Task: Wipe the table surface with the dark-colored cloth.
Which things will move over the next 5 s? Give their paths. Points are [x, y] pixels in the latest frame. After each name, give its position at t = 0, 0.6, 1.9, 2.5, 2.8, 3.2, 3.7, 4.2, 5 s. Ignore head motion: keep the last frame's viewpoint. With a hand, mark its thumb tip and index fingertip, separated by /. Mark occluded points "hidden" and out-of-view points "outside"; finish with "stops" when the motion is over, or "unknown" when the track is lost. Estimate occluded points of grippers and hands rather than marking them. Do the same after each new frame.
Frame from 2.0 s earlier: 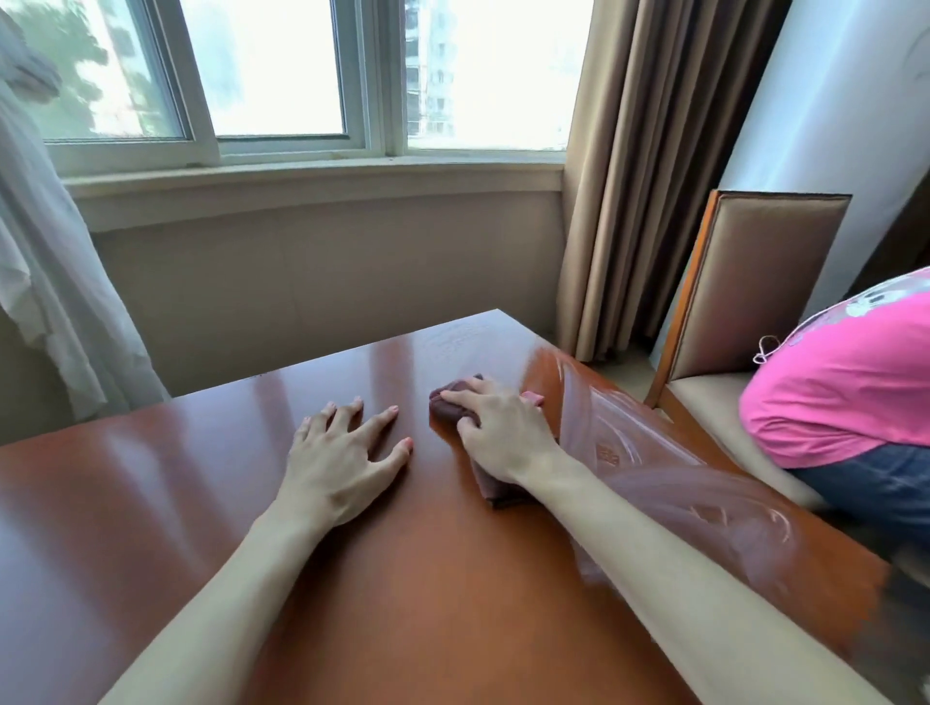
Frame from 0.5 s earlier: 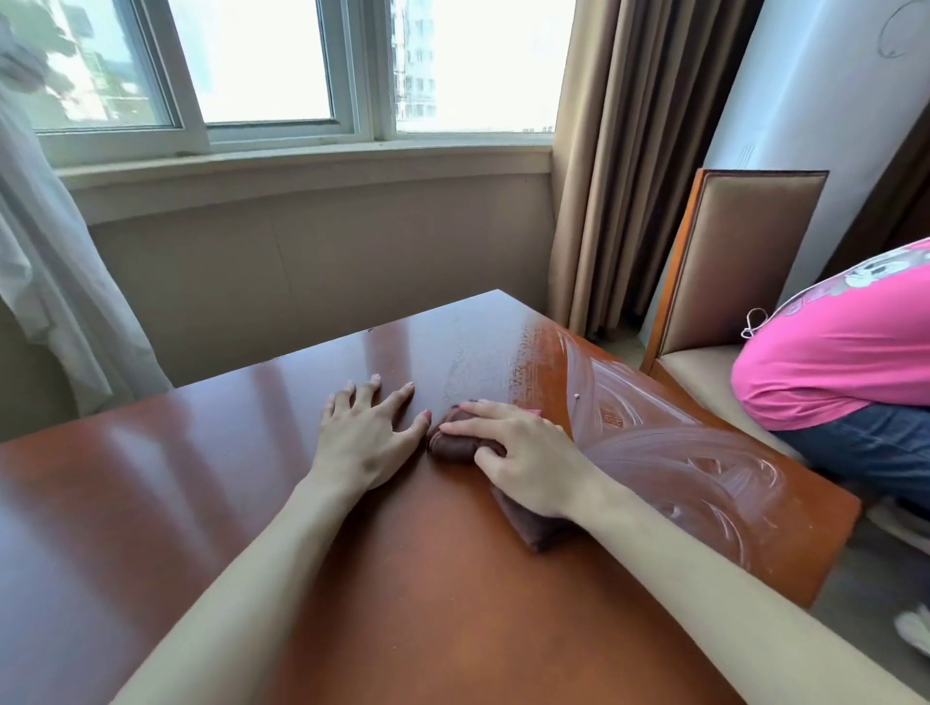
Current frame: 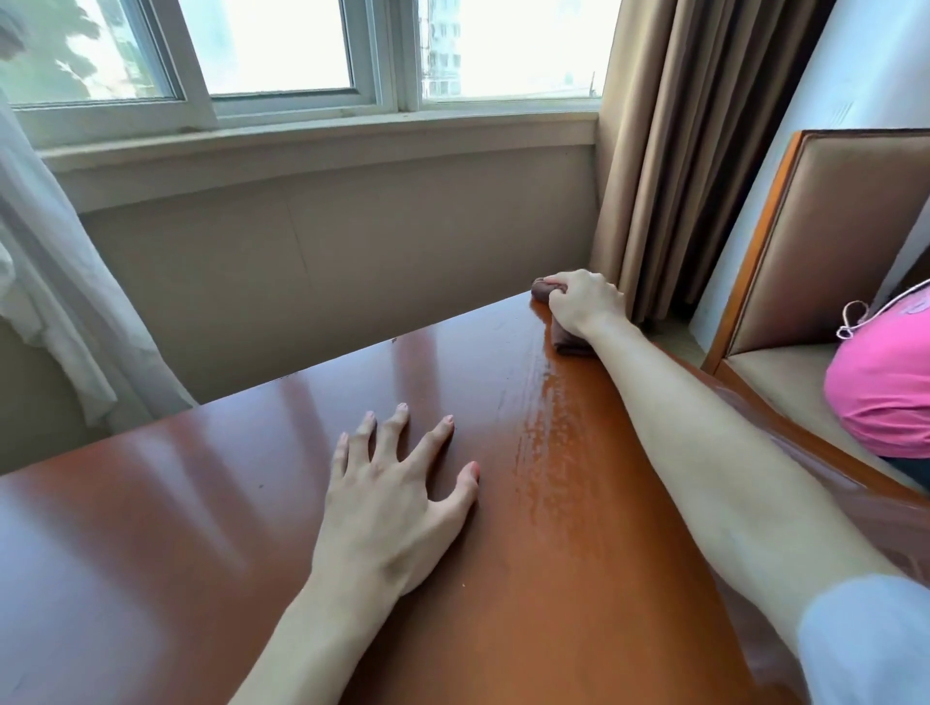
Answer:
dark brown cloth: [567, 315] [495, 577] [296, 627] outside outside outside outside outside [639, 370]
left hand: [470, 468]/[449, 408] [391, 489]/[389, 437] [179, 599]/[181, 521] outside outside outside outside outside/[506, 696] [552, 578]/[520, 485]
right hand: [559, 296]/[538, 282] [453, 550]/[424, 495] [253, 622]/[212, 563] outside/[559, 662] outside outside outside/[611, 649] outside/[633, 625] [630, 341]/[611, 325]

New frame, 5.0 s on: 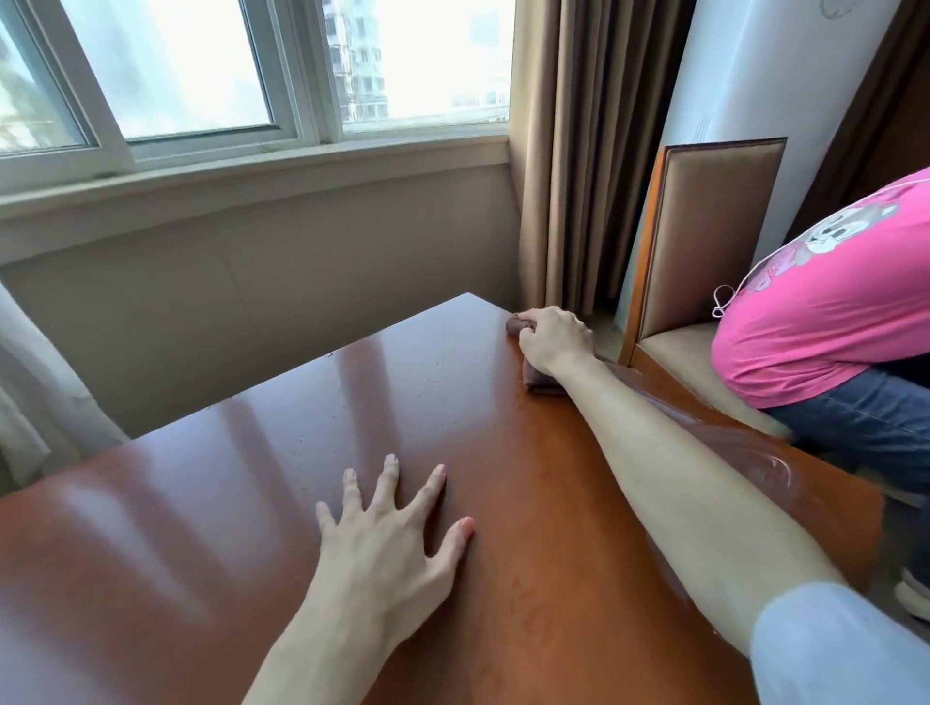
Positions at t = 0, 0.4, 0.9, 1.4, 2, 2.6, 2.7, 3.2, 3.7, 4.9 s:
dark brown cloth: [541, 355] [558, 469] [573, 438] [581, 453] [591, 455] [592, 450] [611, 517] [613, 440] [599, 412] [621, 430]
left hand: [466, 518]/[440, 454] [467, 517]/[441, 461] [463, 524]/[437, 460] [460, 521]/[435, 459] [460, 528]/[436, 465] [459, 520]/[438, 461] [460, 523]/[440, 465] [456, 528]/[437, 466] [456, 520]/[440, 460] [547, 544]/[528, 477]
right hand: [529, 331]/[516, 320] [537, 441]/[516, 411] [554, 405]/[535, 384] [561, 421]/[542, 391] [577, 418]/[559, 392] [574, 423]/[555, 394] [584, 480]/[557, 439] [594, 406]/[574, 385] [580, 389]/[561, 364] [600, 403]/[580, 378]

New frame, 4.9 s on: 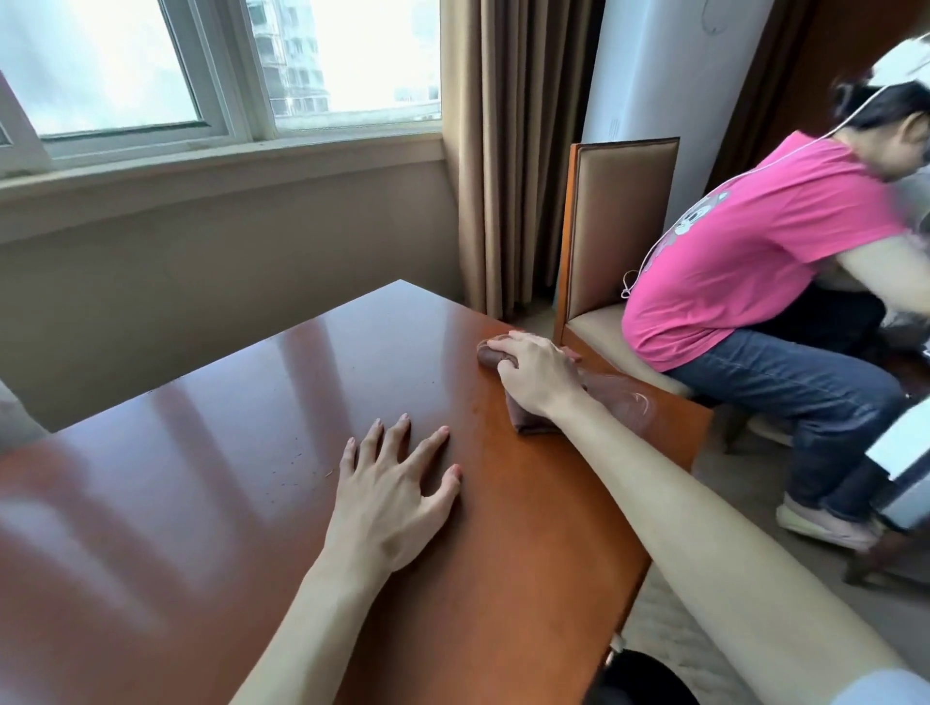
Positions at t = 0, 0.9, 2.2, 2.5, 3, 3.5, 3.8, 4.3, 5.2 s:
dark brown cloth: [525, 384] [532, 352] [549, 360] [576, 454] [545, 419] [376, 327] [467, 341] [622, 529] [633, 436]
left hand: [454, 467]/[444, 421] [463, 465]/[445, 423] [459, 464]/[445, 422] [459, 465]/[445, 425] [395, 431]/[386, 393] [384, 423]/[378, 383] [383, 424]/[375, 389] [489, 470]/[456, 443] [477, 488]/[454, 438]
right hand: [506, 362]/[491, 344] [526, 331]/[515, 321] [540, 334]/[527, 324] [548, 429]/[528, 396] [528, 388]/[518, 365] [363, 313]/[346, 309] [451, 323]/[435, 312] [592, 500]/[556, 454] [609, 408]/[597, 379]

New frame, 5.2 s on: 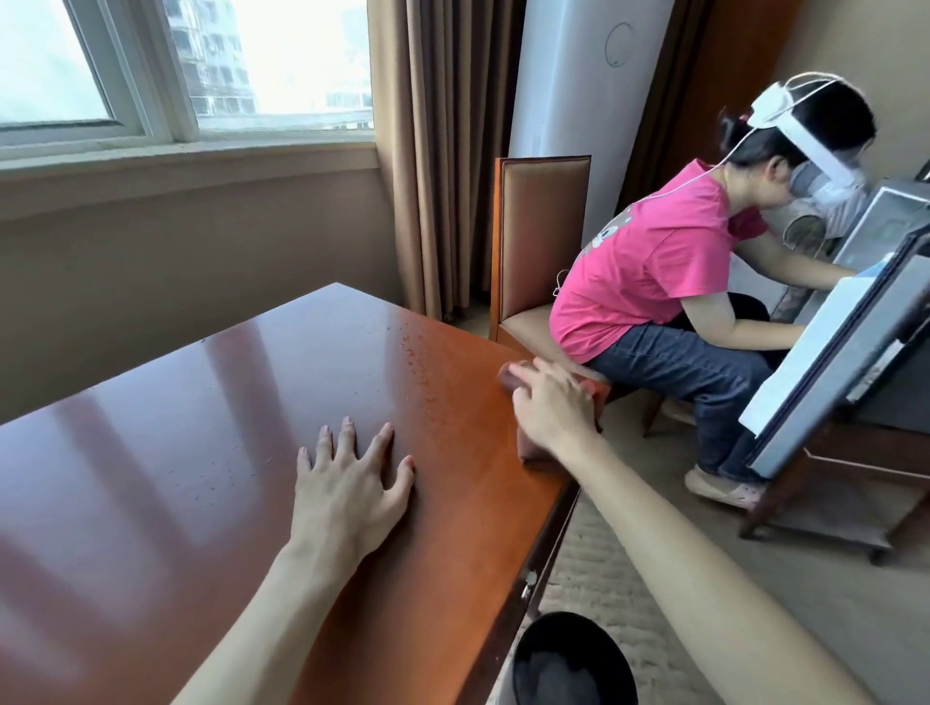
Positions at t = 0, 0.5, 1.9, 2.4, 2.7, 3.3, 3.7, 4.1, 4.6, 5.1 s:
dark brown cloth: [543, 410] [546, 420] [553, 424] [495, 366] [492, 387] [523, 385] [517, 422] [567, 413] [554, 405] [510, 419]
right hand: [522, 387]/[514, 364] [529, 394]/[519, 371] [538, 398]/[527, 379] [487, 340]/[485, 331] [474, 368]/[458, 351] [508, 360]/[492, 347] [494, 403]/[487, 374] [547, 386]/[535, 366] [541, 376]/[535, 356] [497, 394]/[490, 372]

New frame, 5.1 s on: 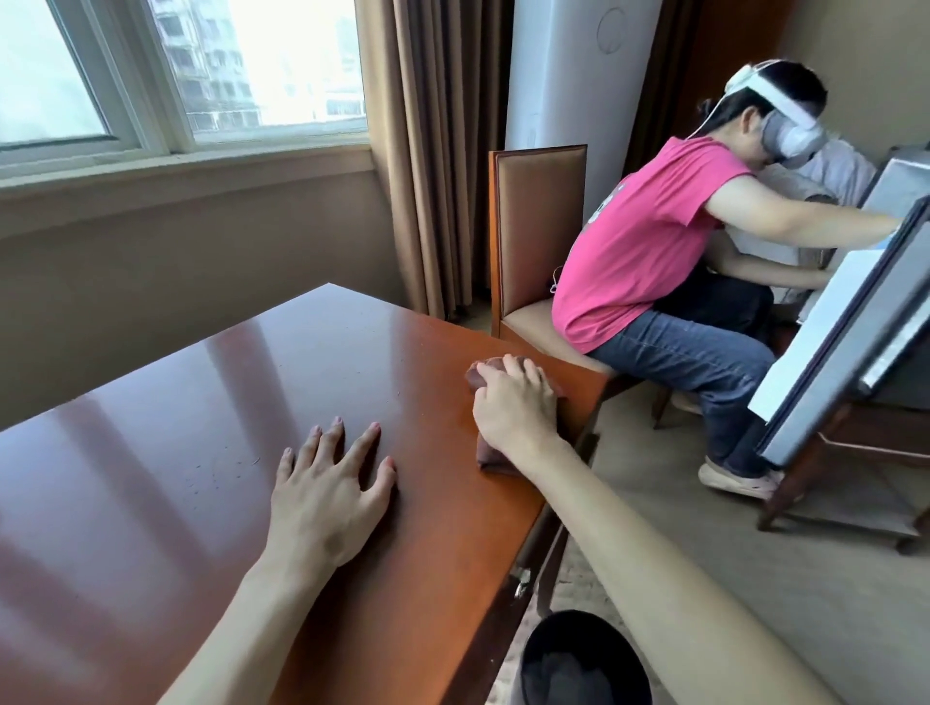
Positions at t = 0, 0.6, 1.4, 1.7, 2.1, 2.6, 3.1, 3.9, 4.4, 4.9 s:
dark brown cloth: [503, 413] [489, 440] [493, 457] [483, 421] [504, 449] [481, 395] [516, 424] [569, 382] [445, 465] [353, 396]
left hand: [389, 458]/[375, 418] [386, 456]/[374, 415] [384, 455]/[372, 414] [383, 456]/[371, 417] [382, 456]/[370, 416] [381, 456]/[370, 416] [378, 458]/[370, 418] [380, 458]/[372, 417] [382, 455]/[373, 416] [191, 454]/[170, 418]
right hand: [488, 387]/[481, 365] [455, 431]/[440, 385] [465, 440]/[473, 402] [458, 402]/[468, 381] [478, 389]/[488, 365] [449, 394]/[442, 359] [477, 417]/[471, 376] [551, 374]/[547, 352] [402, 453]/[386, 413] [327, 381]/[298, 370]

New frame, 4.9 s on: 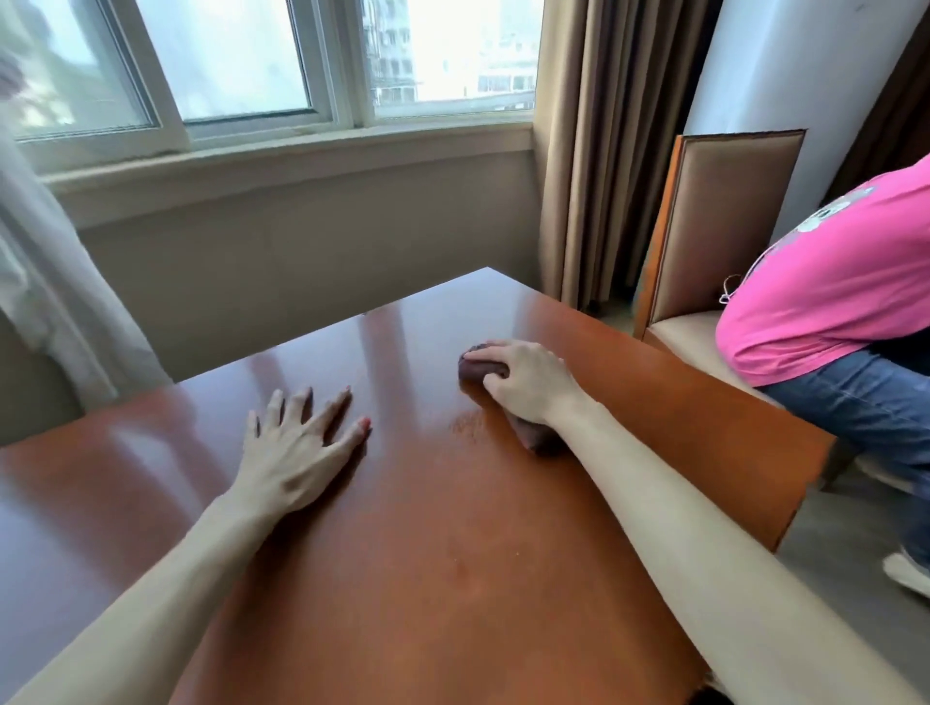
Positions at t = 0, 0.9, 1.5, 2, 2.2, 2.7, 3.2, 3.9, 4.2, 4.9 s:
dark brown cloth: [514, 395] [309, 484] [268, 377] outside outside outside [390, 647] [355, 360] [396, 427] [79, 505]
left hand: [365, 423]/[348, 383] [179, 436]/[185, 409] [142, 471]/[139, 437] outside outside outside [211, 632]/[197, 560] [106, 546]/[76, 500] [111, 545]/[82, 503] outside
right hand: [492, 375]/[465, 358] [266, 483]/[212, 469] [230, 361]/[217, 352] outside outside [165, 683]/[117, 640] [345, 627]/[284, 597] [332, 345]/[314, 336] [360, 406]/[345, 380] [13, 490]/outside

